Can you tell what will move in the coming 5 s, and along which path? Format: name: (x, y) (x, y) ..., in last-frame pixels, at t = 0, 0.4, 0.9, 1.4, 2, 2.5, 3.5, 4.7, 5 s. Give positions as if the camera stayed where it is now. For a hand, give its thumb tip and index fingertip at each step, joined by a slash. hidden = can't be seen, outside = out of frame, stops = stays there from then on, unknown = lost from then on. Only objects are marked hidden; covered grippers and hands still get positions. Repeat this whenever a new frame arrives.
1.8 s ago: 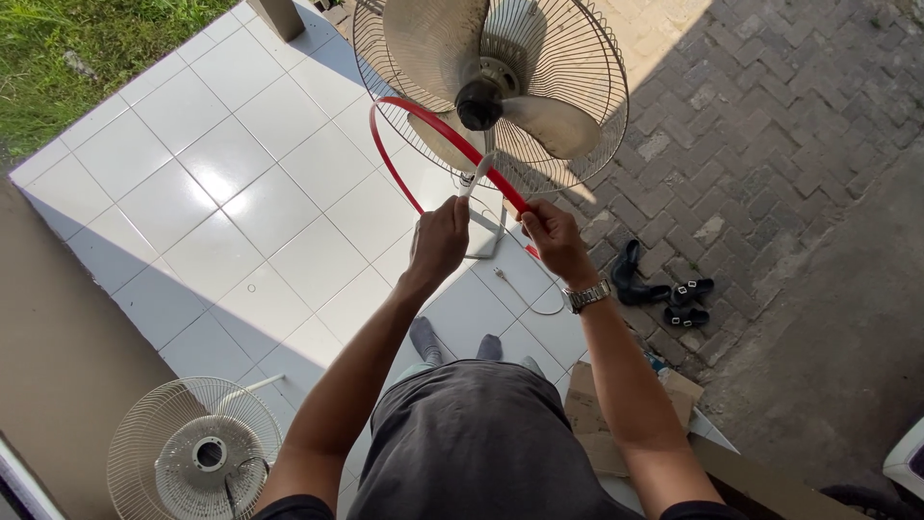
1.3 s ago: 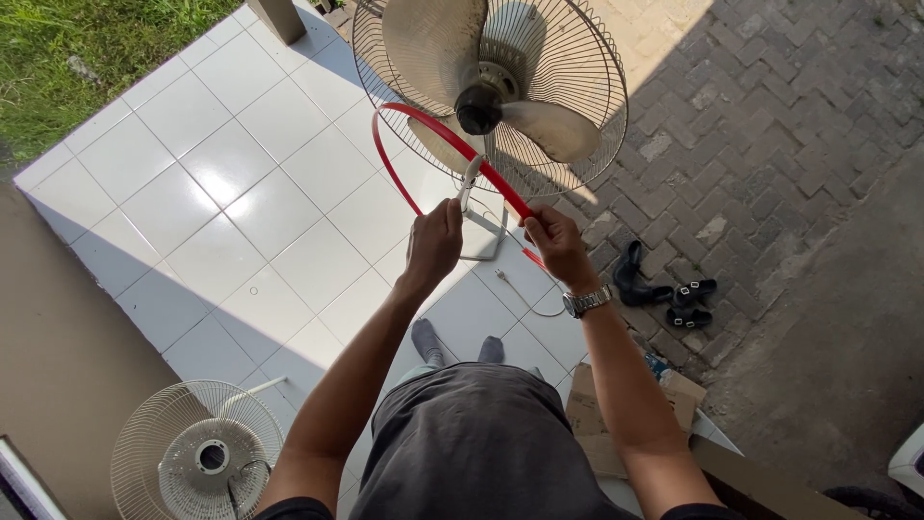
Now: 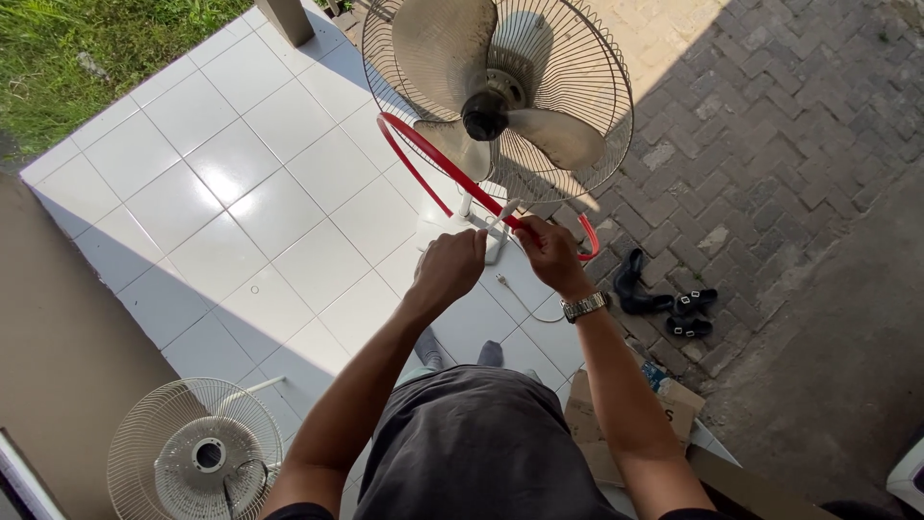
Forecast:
red plastic fan guard ring: (488, 202) (490, 200) (488, 218) (489, 222) (483, 219) (482, 212) (494, 194) (505, 202) (507, 201)
white and green toothbrush: (488, 230) (492, 232) (420, 183) (453, 207) (483, 247) (487, 240) (496, 236) (471, 203) (466, 200)
left hand: (483, 231)/(473, 261) (484, 235)/(475, 263) (437, 175)/(448, 185) (474, 211)/(476, 215) (477, 248)/(467, 280) (479, 242)/(470, 275) (487, 238)/(478, 270) (457, 210)/(462, 234) (464, 208)/(466, 237)
right hand: (516, 230)/(516, 226) (518, 233)/(516, 227) (521, 252)/(517, 252) (505, 244)/(498, 253) (504, 239)/(510, 243) (505, 235)/(509, 233) (522, 228)/(518, 230) (528, 230)/(522, 240) (530, 229)/(524, 240)

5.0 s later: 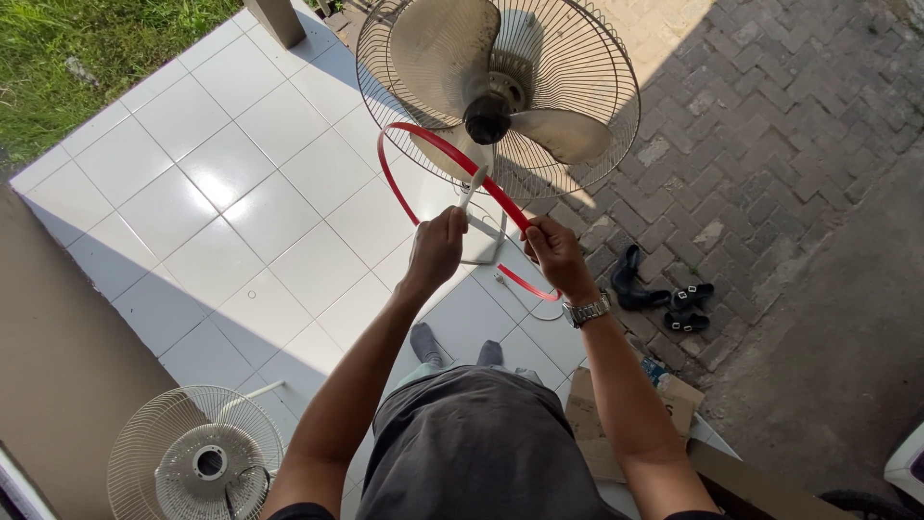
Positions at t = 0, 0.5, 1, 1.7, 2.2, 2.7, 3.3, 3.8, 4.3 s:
red plastic fan guard ring: (505, 202) (505, 202) (509, 198) (503, 194) (491, 203) (487, 205) (490, 211) stops
white and green toothbrush: (465, 202) (452, 191) (456, 189) (499, 235) (498, 239) (489, 230) (447, 196) (452, 201) (440, 187)
left hand: (463, 210)/(465, 239) (448, 200)/(454, 229) (450, 200)/(454, 230) (483, 234)/(474, 262) (485, 238)/(474, 267) (480, 236)/(469, 266) (446, 204)/(443, 237) (448, 209)/(445, 241) (434, 191)/(442, 220)
right hand: (529, 229)/(523, 241) (531, 230)/(525, 241) (534, 228)/(529, 239) (530, 227)/(524, 234) (518, 232)/(515, 230) (514, 232)/(514, 231) (514, 235)/(514, 235) stops

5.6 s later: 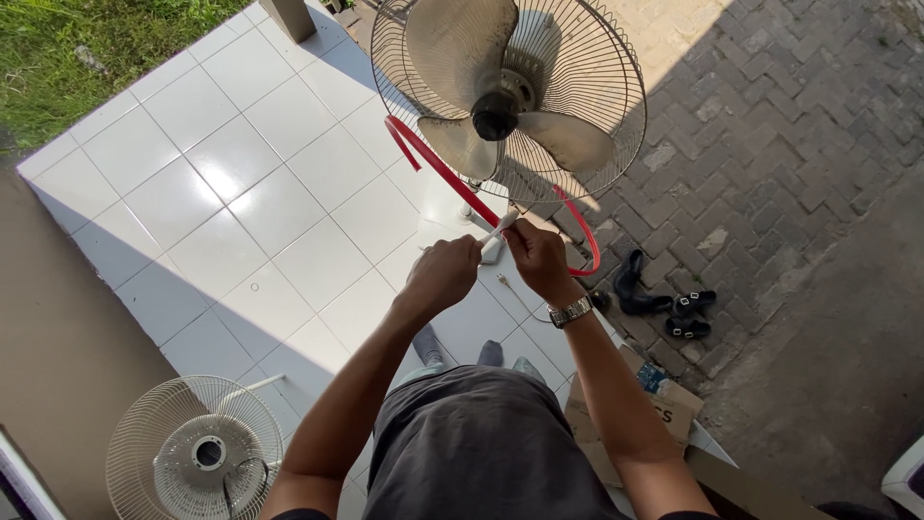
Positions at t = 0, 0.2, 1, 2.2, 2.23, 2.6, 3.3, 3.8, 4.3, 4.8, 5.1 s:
red plastic fan guard ring: (482, 211) (491, 214) (486, 206) (515, 197) (518, 202) (518, 195) (512, 179) (509, 183) (507, 183) (512, 197) (506, 197)
white and green toothbrush: (487, 238) (454, 204) (491, 231) (476, 199) (485, 210) (466, 185) (500, 213) (500, 221) (497, 221) (478, 201) (462, 192)
left hand: (479, 246)/(468, 265) (451, 212)/(448, 233) (483, 236)/(485, 256) (467, 208)/(473, 230) (475, 216)/(479, 238) (456, 191)/(465, 217) (490, 217)/(487, 247) (491, 225)/(488, 250) (487, 225)/(487, 246) (469, 208)/(471, 238) (456, 196)/(451, 231)
right hand: (505, 230)/(509, 232) (509, 230)/(513, 233) (509, 229)/(511, 231) (536, 221)/(529, 238) (537, 220)/(530, 238) (542, 218)/(537, 237) (539, 216)/(539, 234) (534, 216)/(535, 234) (530, 217)/(529, 230) (529, 220)/(529, 233) (524, 223)/(528, 234)

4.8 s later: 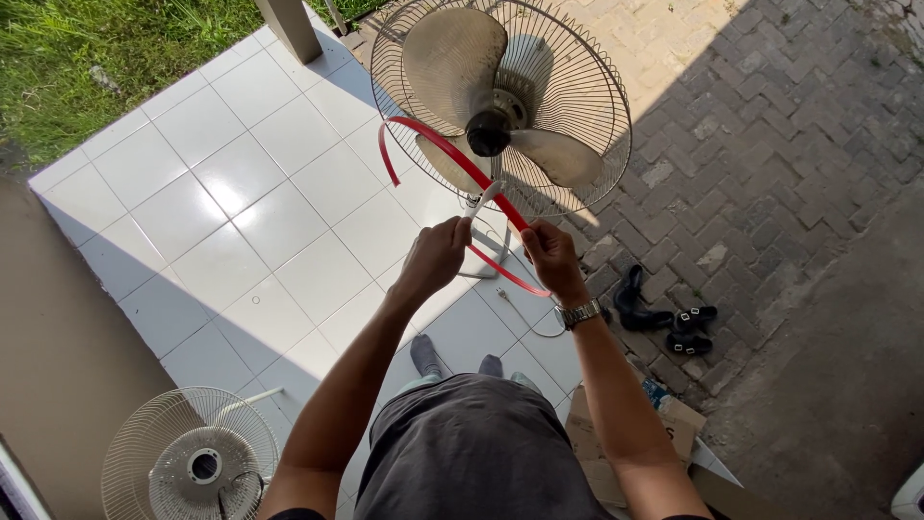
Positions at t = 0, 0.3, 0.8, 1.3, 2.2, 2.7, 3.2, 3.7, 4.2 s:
red plastic fan guard ring: (507, 209) (501, 209) (494, 224) (485, 215) (493, 219) (504, 214) (512, 213) stops
white and green toothbrush: (474, 212) (458, 203) (471, 223) (482, 232) (443, 202) (462, 205) (473, 209) (483, 216) (489, 221)
left hand: (464, 219)/(467, 248) (452, 207)/(447, 241) (465, 225)/(453, 259) (477, 235)/(466, 264) (440, 206)/(438, 237) (455, 211)/(455, 240) (465, 215)/(469, 242) (476, 220)/(478, 244) (482, 226)/(481, 252)
right hand: (524, 231)/(524, 244) (519, 235)/(523, 246) (507, 242)/(515, 244) (507, 240)/(517, 246) (512, 241)/(516, 246) (522, 236)/(528, 244) (528, 234)/(527, 246) (533, 232)/(532, 248) (535, 233)/(534, 250)

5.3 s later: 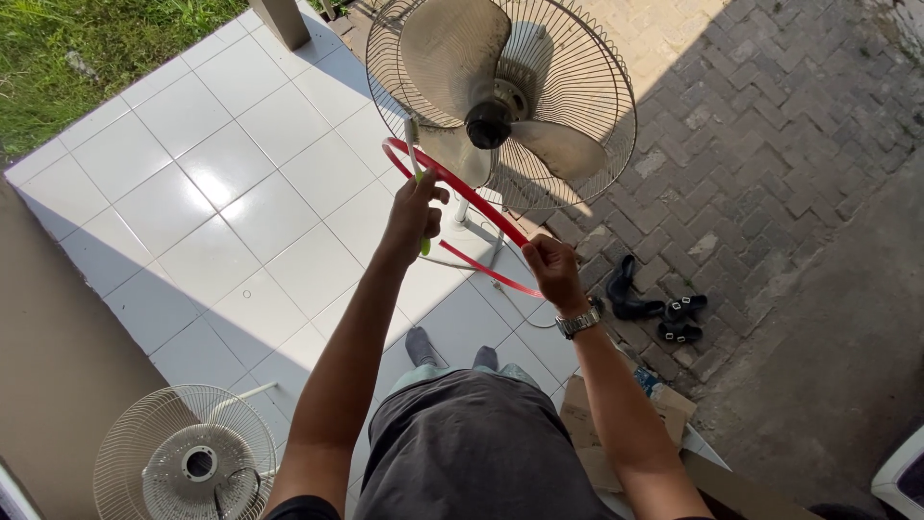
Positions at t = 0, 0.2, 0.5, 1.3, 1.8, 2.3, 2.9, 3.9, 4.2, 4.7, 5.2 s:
red plastic fan guard ring: (495, 217) (482, 226) (483, 232) (470, 208) (475, 208) (483, 208) (480, 189) (498, 184) (502, 193) (501, 188) (479, 204)
white and green toothbrush: (419, 179) (416, 175) (440, 199) (474, 234) (478, 233) (484, 240) (472, 221) (486, 221) (491, 233) (492, 225) (479, 227)
left hand: (430, 169)/(445, 183) (437, 174)/(444, 184) (460, 195)/(468, 207) (465, 239)/(455, 262) (469, 239)/(460, 261) (476, 245)/(469, 269) (462, 226)/(463, 249) (476, 228)/(479, 241) (482, 238)/(486, 252) (481, 235)/(486, 249) (471, 233)/(461, 255)
right hand: (524, 246)/(529, 261) (517, 258)/(521, 269) (502, 247)/(498, 263) (491, 232)/(491, 232) (493, 232)/(493, 230) (502, 230)/(501, 231) (509, 231)/(506, 234) (526, 226)/(521, 240) (526, 227)/(520, 241) (527, 228)/(523, 240) (508, 235)/(509, 238)

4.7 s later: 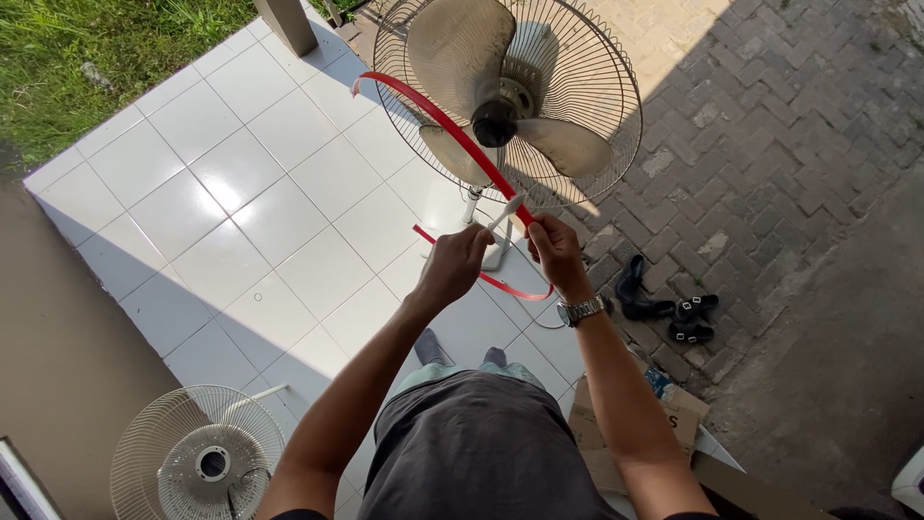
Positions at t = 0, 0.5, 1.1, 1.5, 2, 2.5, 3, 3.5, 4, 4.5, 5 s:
red plastic fan guard ring: (504, 186) (482, 202) (478, 203) (490, 213) (485, 217) (485, 227) (478, 216) (474, 222) (486, 215) (494, 213) (491, 199)
white and green toothbrush: (495, 222) (483, 224) (476, 226) (453, 215) (410, 173) (440, 192) (437, 205) (439, 205) (446, 213) (465, 215) (478, 231)
left hand: (484, 232)/(490, 246) (475, 230)/(465, 252) (468, 234)/(462, 257) (448, 220)/(454, 242) (417, 169)/(437, 178) (455, 192)/(469, 201) (432, 214)/(438, 233) (437, 213)/(432, 244) (441, 221)/(442, 247) (458, 222)/(455, 250) (472, 237)/(466, 262)
right hand: (530, 225)/(526, 238) (511, 232)/(512, 235) (509, 236)/(512, 238) (513, 240)/(512, 243) (518, 254)/(514, 256) (504, 248)/(500, 258) (496, 241)/(492, 247) (492, 244)/(493, 247) (503, 238)/(500, 246) (509, 235)/(503, 246) (513, 233)/(508, 244)

